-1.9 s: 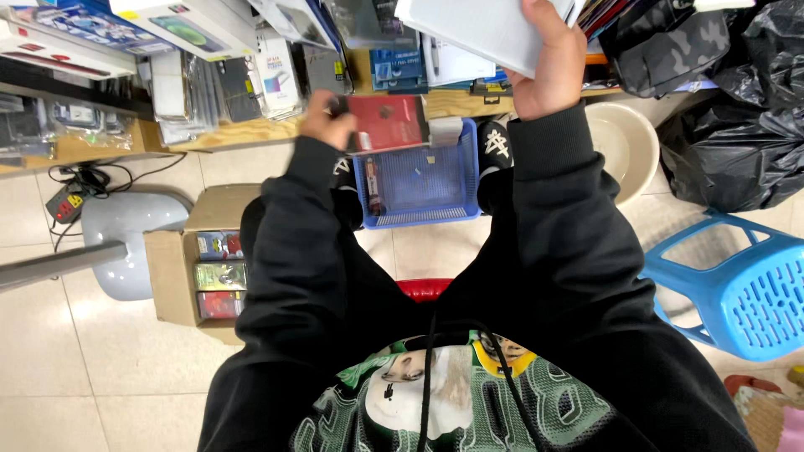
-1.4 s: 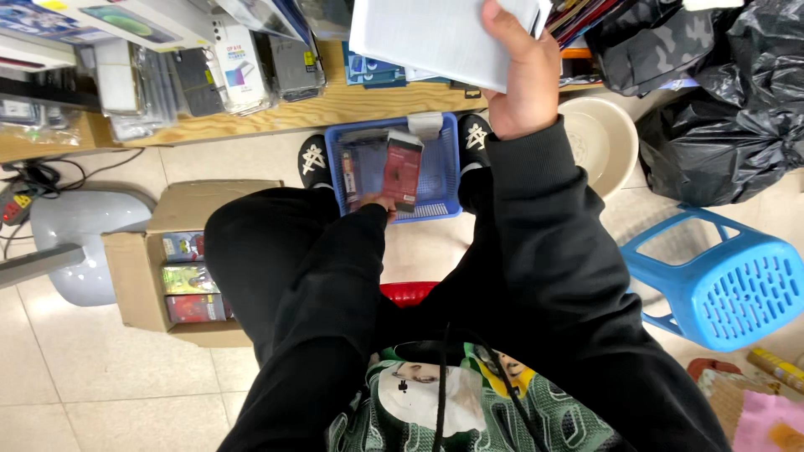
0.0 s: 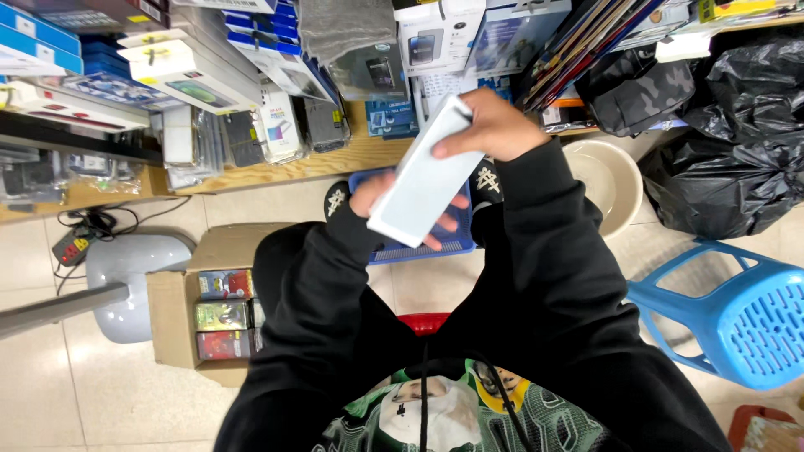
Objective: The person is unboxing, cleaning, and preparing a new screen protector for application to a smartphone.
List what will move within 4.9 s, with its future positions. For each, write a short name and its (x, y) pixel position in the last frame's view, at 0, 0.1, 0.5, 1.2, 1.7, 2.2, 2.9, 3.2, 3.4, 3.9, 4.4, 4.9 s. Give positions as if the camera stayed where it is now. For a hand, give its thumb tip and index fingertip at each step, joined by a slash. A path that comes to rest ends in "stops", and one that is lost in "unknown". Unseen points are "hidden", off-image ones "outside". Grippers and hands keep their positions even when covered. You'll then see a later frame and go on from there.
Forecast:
stack of white sleeves: hidden hidden (291, 138) (199, 156) (207, 154) outside outside outside (166, 318) (293, 192) (347, 207) (390, 201)
left hand: (388, 176)/(457, 178) (404, 198)/(450, 180) (390, 164)/(388, 117) (383, 142)/(373, 104) (371, 131)/(370, 105) (319, 229)/(283, 187) (316, 287)/(257, 250) (346, 242)/(234, 247) (324, 181)/(237, 177) (352, 140)/(301, 150) (314, 136)/(294, 132) (350, 142)/(348, 132)
right hand: (432, 153)/(429, 135) (426, 156)/(427, 121) (407, 127)/(413, 115) (405, 109)/(413, 110) (410, 104)/(408, 108) (324, 224)/(337, 206) (297, 283)/(305, 253) (296, 266)/(310, 245) (332, 230)/(340, 211) (358, 188)/(364, 182) (386, 220)/(394, 220) (416, 227)/(422, 230)

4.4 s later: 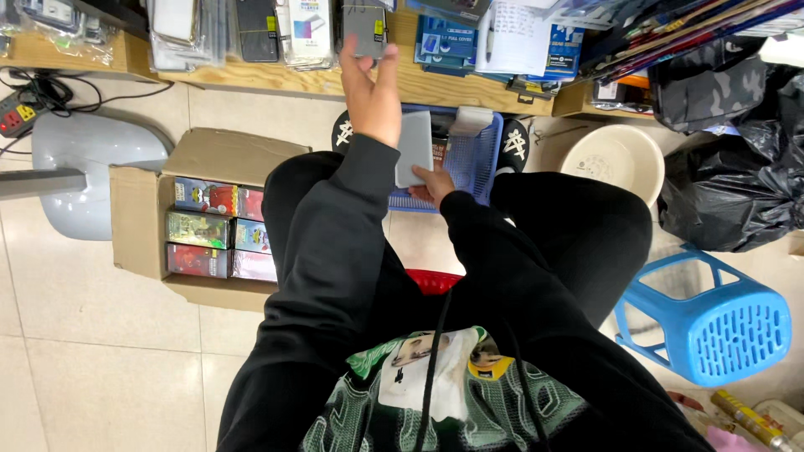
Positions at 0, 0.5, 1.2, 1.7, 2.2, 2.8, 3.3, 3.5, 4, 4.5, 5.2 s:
stack of white sleeves: (413, 148) (441, 151) (440, 150) (437, 157) (465, 189) stops
single white sleeve: hidden hidden hidden (435, 170) (428, 113) (468, 64) (454, 88) (466, 104) (524, 192) (533, 225) (486, 240)
black screen protector: hidden hidden hidden hidden hidden hidden outside (479, 4) (565, 116) (665, 94) (517, 151)
left hand: (390, 50)/(355, 37) (441, 69)/(426, 55) (453, 77)/(440, 59) (451, 83)/(438, 63) (414, 49)/(395, 16) (441, 7)/(512, 5) (411, 29)/(511, 54) (420, 42)/(517, 74) (494, 121)/(579, 180) (535, 191)/(585, 204) (485, 106)/(565, 152)
right hand: (413, 166)/(418, 168) (436, 180)/(439, 183) (433, 186)/(437, 184) (438, 192)/(439, 191) (440, 143)/(438, 145) (469, 121)/(457, 124) (454, 148)/(453, 137) (492, 135)/(485, 118) (631, 136)/(549, 79) (797, 44)/outside (593, 76)/(544, 39)

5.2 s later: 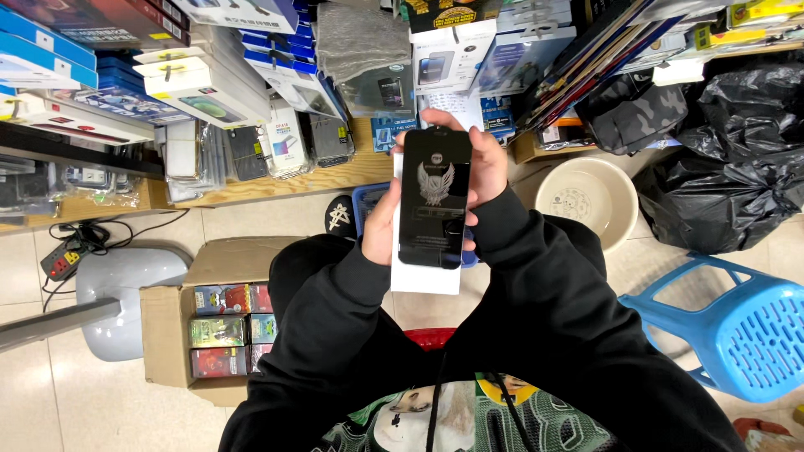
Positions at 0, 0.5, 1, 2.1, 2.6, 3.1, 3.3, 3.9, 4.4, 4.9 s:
single white sleeve: (423, 276) (396, 257) (386, 254) (371, 255) (379, 258) (378, 259) (377, 257) (376, 254) (342, 236) (329, 229)
black screen protector: (433, 197) (404, 190) (405, 189) (398, 194) (401, 195) (404, 194) (398, 190) (399, 191) (351, 159) (333, 157)
left hand: (393, 169)/(469, 190) (364, 158)/(428, 157) (369, 165)/(411, 149) (363, 165)/(411, 149) (374, 160)/(411, 143) (373, 164)/(416, 153) (362, 158)/(420, 157) (377, 159)/(404, 143) (305, 133)/(367, 116) (284, 129)/(344, 111)
right hand: (475, 128)/(430, 111) (464, 141)/(443, 101) (418, 200)/(405, 135) (408, 215)/(384, 163) (401, 229)/(379, 168) (428, 183)/(418, 117) (447, 148)/(437, 102) (400, 210)/(379, 149) (364, 269)/(334, 221) (368, 271)/(337, 227)

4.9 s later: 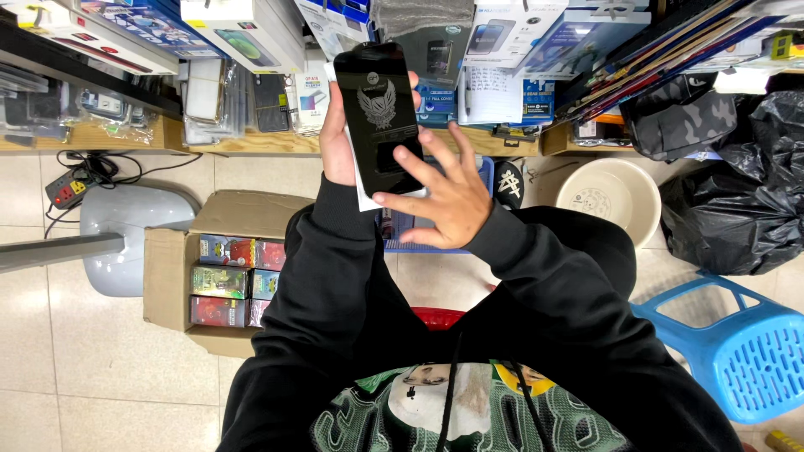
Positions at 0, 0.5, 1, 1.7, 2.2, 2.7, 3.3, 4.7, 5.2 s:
single white sleeve: (364, 196) (408, 229) (407, 228) (370, 170) (376, 202) (382, 189) (382, 188) (410, 184) (434, 164)
black screen protector: (379, 121) (436, 161) (440, 160) (383, 133) (380, 127) (381, 120) (366, 118) (421, 125) (453, 132)
left hand: (333, 83)/(399, 71) (408, 116)/(451, 111) (408, 114)/(462, 114) (360, 91)/(389, 84) (334, 91)/(362, 53) (321, 87)/(345, 55) (305, 87)/(337, 51) (412, 117)/(421, 72) (478, 169)/(462, 89)
right hand: (400, 245)/(375, 196) (467, 175)/(444, 114) (485, 154)/(483, 84) (431, 231)/(406, 174) (445, 223)/(420, 158) (415, 231)/(397, 181) (436, 217)/(419, 164) (435, 215)/(408, 163) (482, 173)/(451, 124)

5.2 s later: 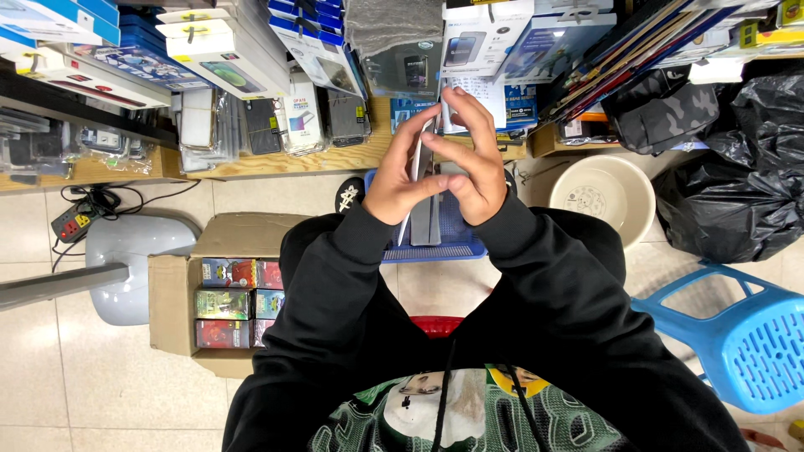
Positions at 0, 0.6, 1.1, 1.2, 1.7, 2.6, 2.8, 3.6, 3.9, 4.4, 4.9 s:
single white sleeve: (412, 176) (416, 157) (407, 151) (407, 151) (406, 134) (393, 222) (368, 227) (346, 107) (341, 107) (399, 203) (305, 94)
black screen protector: (426, 144) (434, 142) (471, 160) (471, 157) (454, 161) (390, 154) (385, 160) (389, 145) (386, 144) (410, 196) (361, 118)
gray cleaning cloth: (394, 23) (394, 23) (394, 23) (394, 23) (394, 23) (394, 23) (394, 23) (449, 124) (450, 126) (419, 115) (391, 198)
left hand: (454, 177)/(432, 103) (459, 189)/(404, 94) (411, 163)/(415, 116) (406, 170)/(412, 128) (435, 155)/(402, 110) (341, 132)/(409, 105) (340, 138)/(409, 115) (350, 126)/(405, 100) (349, 122)/(400, 97) (386, 134)/(418, 114) (319, 105)/(380, 78)
right hand: (454, 181)/(422, 137) (433, 166)/(433, 106) (504, 115)/(447, 82) (508, 109)/(450, 87) (484, 120)/(451, 96) (457, 50)/(431, 25) (449, 27)/(426, 8) (453, 114)/(463, 78) (450, 99)/(449, 96) (400, 149)/(393, 120) (384, 234)/(368, 210)

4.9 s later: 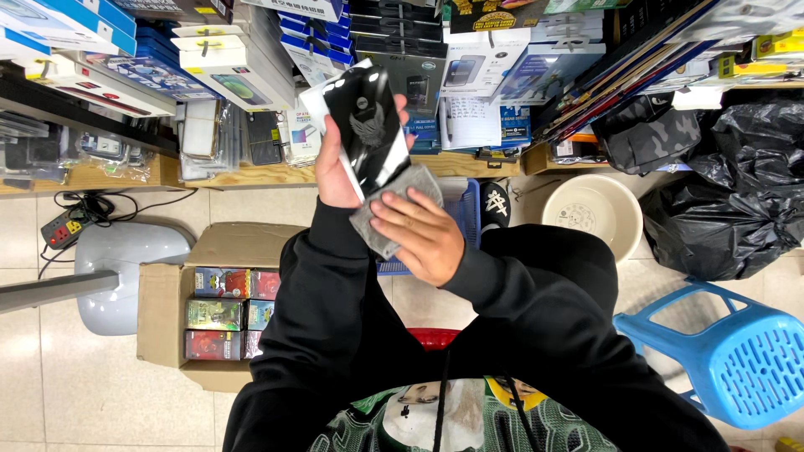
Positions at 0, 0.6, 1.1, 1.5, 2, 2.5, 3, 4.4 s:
single white sleeve: (315, 107) (361, 119) (396, 136) (408, 141) (364, 121) (310, 109) (299, 104) (399, 142)
black screen protector: (368, 131) (407, 161) (413, 145) (432, 178) (402, 122) (362, 132) (356, 137) (425, 178)
gray cleaning cloth: (394, 208) (481, 134) (479, 123) (451, 127) (423, 152) (395, 189) (420, 212) (463, 133)
left hand: (329, 117)/(387, 94) (370, 127)/(425, 115) (404, 145)/(414, 113) (416, 151)/(441, 134) (377, 142)/(411, 132) (322, 118)/(378, 94) (314, 119)/(368, 86) (399, 156)/(411, 142)
right hand: (388, 243)/(372, 219) (501, 113)/(498, 104) (495, 114)/(489, 108) (470, 141)/(464, 118) (404, 192)/(390, 172) (391, 229)/(368, 218) (431, 193)/(424, 184) (470, 118)/(477, 120)

